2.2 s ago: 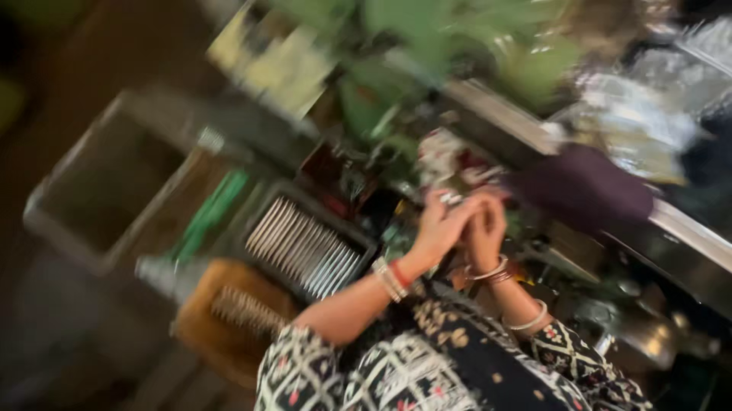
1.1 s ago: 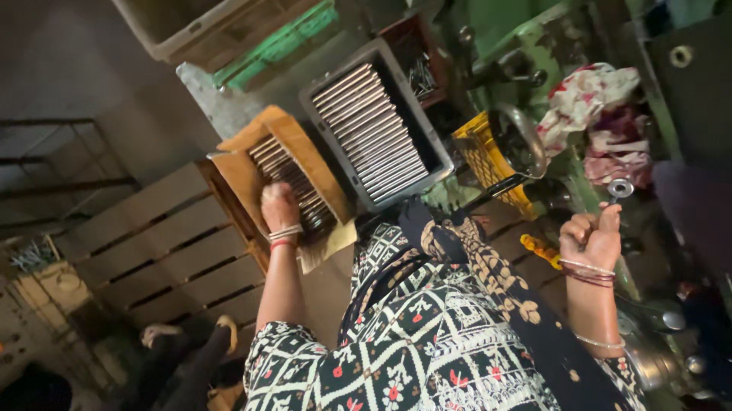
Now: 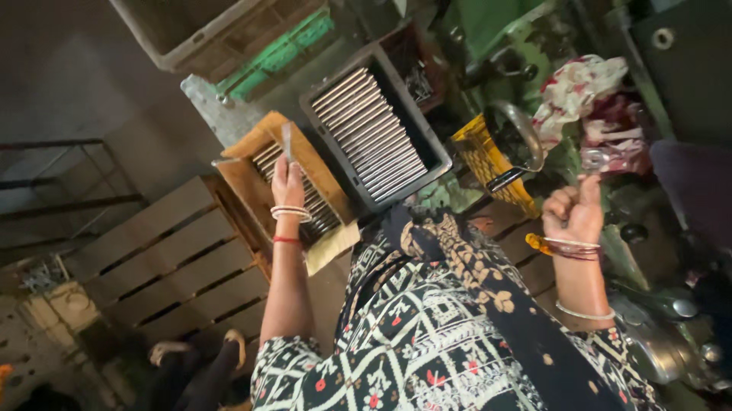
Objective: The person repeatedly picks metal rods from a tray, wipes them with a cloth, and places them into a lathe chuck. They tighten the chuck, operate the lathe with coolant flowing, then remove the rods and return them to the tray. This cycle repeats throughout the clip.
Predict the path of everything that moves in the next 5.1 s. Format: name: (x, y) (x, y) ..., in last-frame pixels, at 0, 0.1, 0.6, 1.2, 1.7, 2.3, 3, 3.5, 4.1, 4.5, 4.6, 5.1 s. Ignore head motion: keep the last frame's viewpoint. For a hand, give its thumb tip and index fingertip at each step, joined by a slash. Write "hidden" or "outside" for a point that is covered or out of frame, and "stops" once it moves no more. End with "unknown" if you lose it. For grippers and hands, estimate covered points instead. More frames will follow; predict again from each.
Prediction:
steel ring clamp (lathe dog): (595, 160) (579, 156) (545, 140) (601, 167) (594, 189) outside outside outside outside outside outside hidden
steel rod: (287, 148) (323, 143) (535, 157) (601, 167) (615, 197) outside outside outside outside outside outside hidden
left hand: (294, 159)/(288, 148) (311, 151)/(312, 144) (534, 162)/(550, 129) (623, 175)/(627, 154) (655, 202)/(626, 197) outside outside outside outside outside outside outside
right hand: (599, 178)/(583, 182) (580, 171)/(569, 177) (554, 159)/(540, 163) (624, 174)/(604, 173) (613, 189)/(581, 210) outside outside outside outside outside outside outside

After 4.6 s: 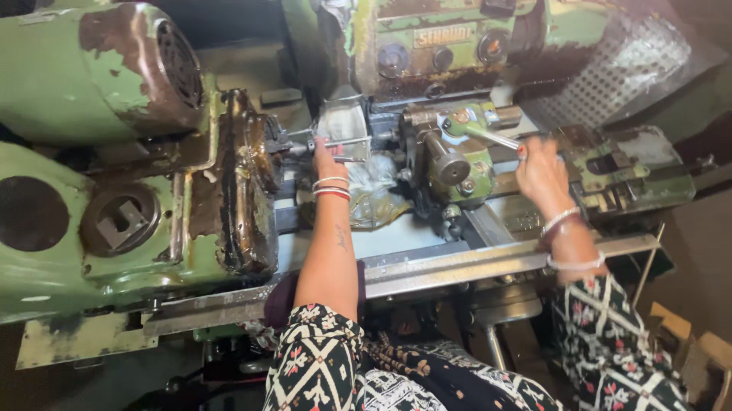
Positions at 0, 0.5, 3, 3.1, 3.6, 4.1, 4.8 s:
steel ring clamp (lathe dog): hidden hidden hidden hidden (259, 357) (286, 352) (288, 321)
steel rod: (345, 160) hidden hidden (144, 381) (214, 379) (290, 377) (276, 379)
left hand: (312, 130)/(324, 131) (352, 171)/(333, 172) unknown
right hand: (524, 156)/(525, 147) (723, 236)/(725, 218) (481, 296)/(494, 296) (489, 293)/(505, 297) (375, 328)/(373, 321) (294, 336)/(300, 346) (294, 314)/(295, 322)

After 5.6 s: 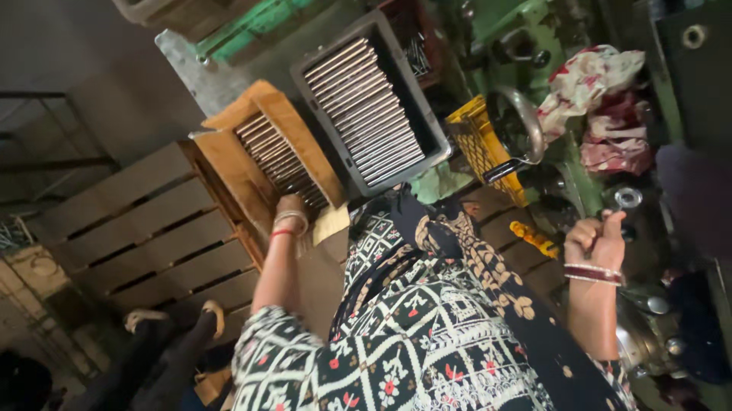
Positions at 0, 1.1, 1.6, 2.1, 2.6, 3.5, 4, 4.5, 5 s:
steel ring clamp (lathe dog): (627, 199) (607, 172) (574, 150) (570, 129) (627, 169) outside outside outside outside
steel rod: hidden (282, 173) (398, 96) (562, 173) (643, 221) outside outside outside outside
left hand: (303, 192)/(299, 190) (273, 158)/(272, 147) (376, 68)/(382, 56) (572, 148)/(597, 120) (644, 190)/(657, 171) outside outside outside outside
right hand: (628, 213)/(608, 216) (610, 188)/(591, 193) (572, 166)/(565, 174) (576, 150)/(559, 156) (631, 174)/(609, 178) outside outside outside outside

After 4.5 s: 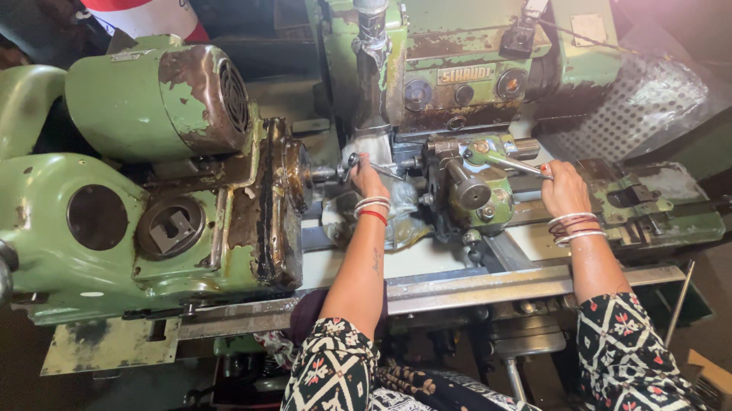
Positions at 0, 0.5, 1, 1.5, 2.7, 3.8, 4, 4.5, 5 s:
steel ring clamp (lathe dog): (340, 171) (340, 171) hidden hidden (266, 244) outside outside outside (271, 360)
steel ring clamp (lathe dog): (353, 160) (354, 160) (351, 172) (342, 173) (299, 188) hidden hidden hidden hidden
steel rod: (376, 167) (376, 167) hidden hidden (248, 271) outside outside outside outside
steel rod: (380, 170) (381, 171) (377, 174) (369, 171) (346, 183) hidden hidden hidden hidden
left hand: (361, 148)/(362, 149) (361, 148)/(365, 151) (354, 156)/(364, 160) (342, 155)/(351, 158) (276, 247)/(251, 250) outside outside outside outside
right hand: (549, 172)/(545, 168) (544, 174)/(536, 174) (552, 167)/(552, 161) (542, 177)/(549, 182) (514, 257)/(511, 261) (230, 390)/(235, 395) (229, 390)/(236, 395) (224, 398)/(225, 400) (300, 337)/(302, 344)

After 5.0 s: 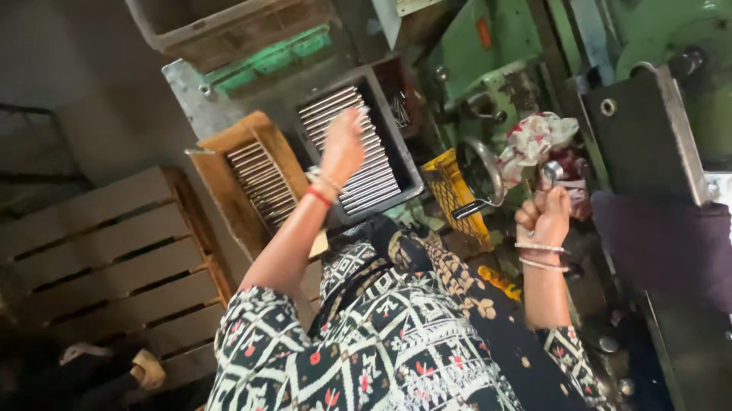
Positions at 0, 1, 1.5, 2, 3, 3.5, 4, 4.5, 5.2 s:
steel ring clamp (lathe dog): (552, 172) (550, 198) (539, 172) (531, 161) (465, 125) (440, 114) (387, 127) (365, 136) (329, 127)
steel rod: hidden hidden hidden (288, 200) (444, 137) (394, 133) (341, 129) (323, 129) (300, 137)
left hand: (357, 130)/(361, 115) (318, 152)/(328, 151) (313, 228)/(298, 223) (288, 193)/(288, 196) (467, 133)/(475, 114) (453, 112)/(447, 107) (398, 141)/(381, 139) (371, 129)/(361, 125) (343, 116)/(326, 130)
right hand: (560, 186)/(551, 190) (557, 213)/(550, 219) (547, 183)/(536, 187) (538, 158)/(526, 162) (469, 131)/(457, 143) (468, 110)/(463, 111) (369, 102)/(365, 110) (364, 81)/(361, 88) (448, 86)/(443, 90)

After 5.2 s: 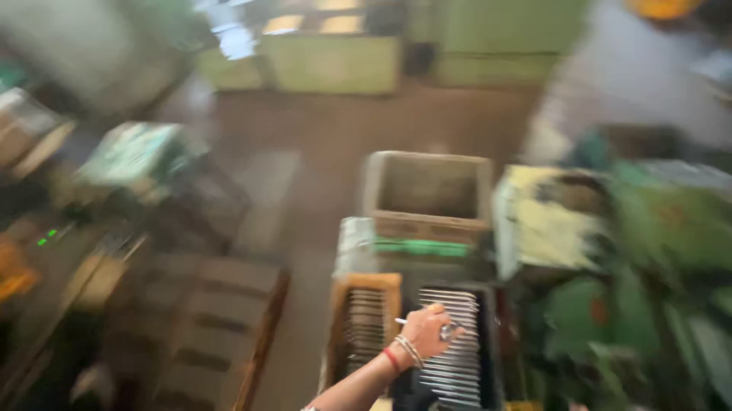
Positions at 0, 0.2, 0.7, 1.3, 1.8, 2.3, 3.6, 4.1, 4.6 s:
steel ring clamp (lathe dog): (447, 332) (502, 373) outside outside outside outside outside outside hidden
steel rod: (420, 325) (490, 361) outside outside outside outside outside outside hidden
left hand: (463, 331)/(443, 332) (523, 381)/(499, 371) outside outside outside outside outside outside outside
right hand: (561, 357)/(555, 358) outside outside unknown

